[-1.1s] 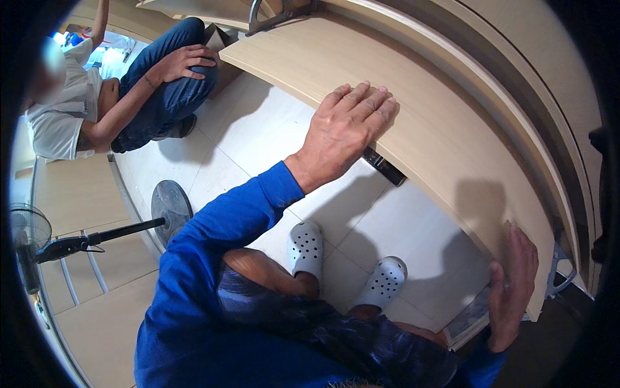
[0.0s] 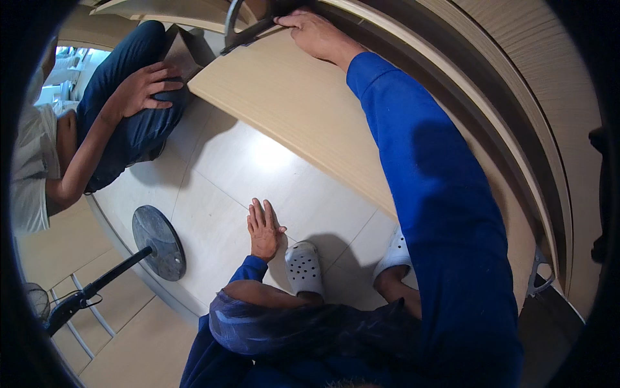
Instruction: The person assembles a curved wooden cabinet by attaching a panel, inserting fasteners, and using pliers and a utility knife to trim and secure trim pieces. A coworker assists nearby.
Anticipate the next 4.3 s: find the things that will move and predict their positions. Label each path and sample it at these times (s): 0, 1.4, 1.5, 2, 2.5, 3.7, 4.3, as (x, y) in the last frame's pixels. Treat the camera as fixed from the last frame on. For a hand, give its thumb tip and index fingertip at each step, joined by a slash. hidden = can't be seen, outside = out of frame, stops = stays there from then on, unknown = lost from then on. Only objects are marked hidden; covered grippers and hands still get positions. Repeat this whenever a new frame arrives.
light wooden cabinet flap panel: (344, 131) (351, 139) (353, 138) (350, 137) (343, 153) (393, 128) (393, 134)
left hand: (284, 228)/(265, 203) (281, 227)/(262, 203) (281, 228)/(261, 203) (282, 228)/(263, 204) (357, 208)/(370, 202) (387, 162)/(399, 162) (394, 167)/(398, 161)
right hand: (293, 29)/(276, 21) (304, 23)/(290, 12) (299, 23)/(287, 10) (289, 24)/(278, 19) (263, 19)/(267, 16) (345, 50)/(350, 52) (350, 51)/(350, 55)

